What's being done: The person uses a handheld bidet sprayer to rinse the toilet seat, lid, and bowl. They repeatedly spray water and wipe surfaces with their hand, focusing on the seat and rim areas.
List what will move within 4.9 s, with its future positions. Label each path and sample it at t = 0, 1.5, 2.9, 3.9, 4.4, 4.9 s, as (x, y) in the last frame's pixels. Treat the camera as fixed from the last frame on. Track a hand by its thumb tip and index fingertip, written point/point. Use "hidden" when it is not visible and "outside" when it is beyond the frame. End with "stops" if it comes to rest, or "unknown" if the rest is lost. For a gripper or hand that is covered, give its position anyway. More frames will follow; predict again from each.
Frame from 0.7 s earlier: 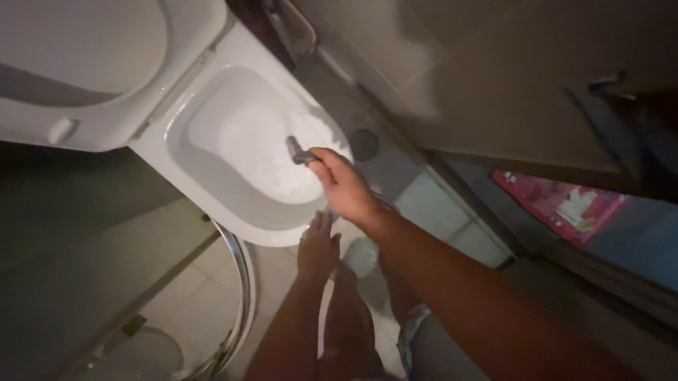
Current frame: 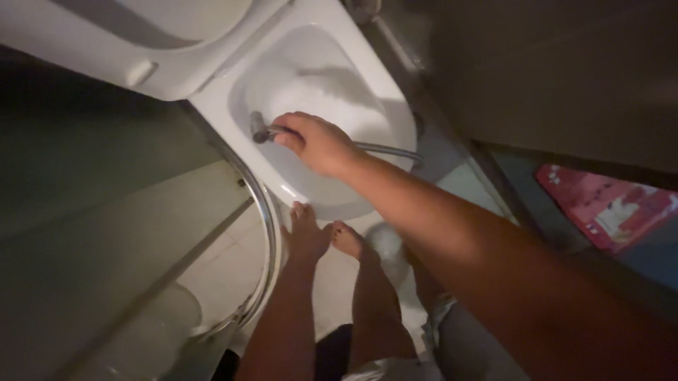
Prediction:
chrome handheld bidet sprayer with hose: (270, 131) (299, 98) (384, 142) (364, 193) (352, 170) (307, 151)
left hand: (332, 224)/(304, 203) (319, 210)/(307, 195) (342, 219)/(317, 199) (337, 221)/(314, 198) stops
right hand: (278, 136)/(277, 121) (299, 106)/(309, 100) (389, 149)/(394, 152) (373, 187)/(357, 195) (364, 166)/(342, 169) (316, 149)/(307, 148)

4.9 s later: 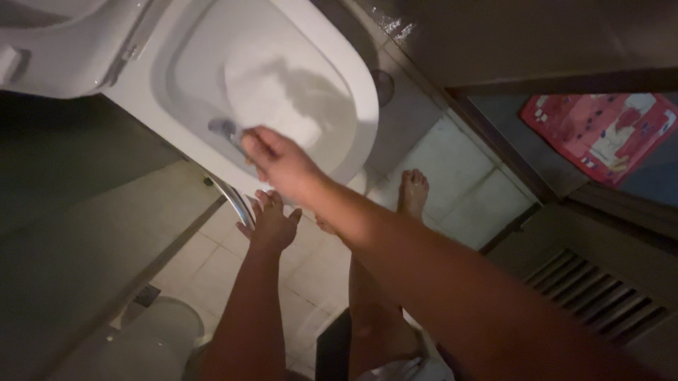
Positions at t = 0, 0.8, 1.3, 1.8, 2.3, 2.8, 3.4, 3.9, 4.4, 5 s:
chrome handheld bidet sprayer with hose: (238, 139) (262, 177) (322, 186) (308, 177) (312, 172) (317, 110) outside outside (312, 23) (344, 115)
left hand: (300, 211)/(271, 190) (274, 192)/(270, 191) (297, 152)/(298, 142) (292, 172)/(310, 161) (309, 181)/(319, 170) (305, 125)/(308, 106) (339, 128)/(327, 107) (327, 185)/(331, 181) (312, 71)/(288, 25) (339, 117)/(325, 80)
right hand: (247, 134)/(240, 135) (267, 180)/(265, 175) (321, 188)/(319, 182) (322, 162)/(320, 161) (304, 131)/(296, 138) (320, 104)/(314, 120) outside outside (322, 32)/(327, 56) (361, 116)/(363, 139)

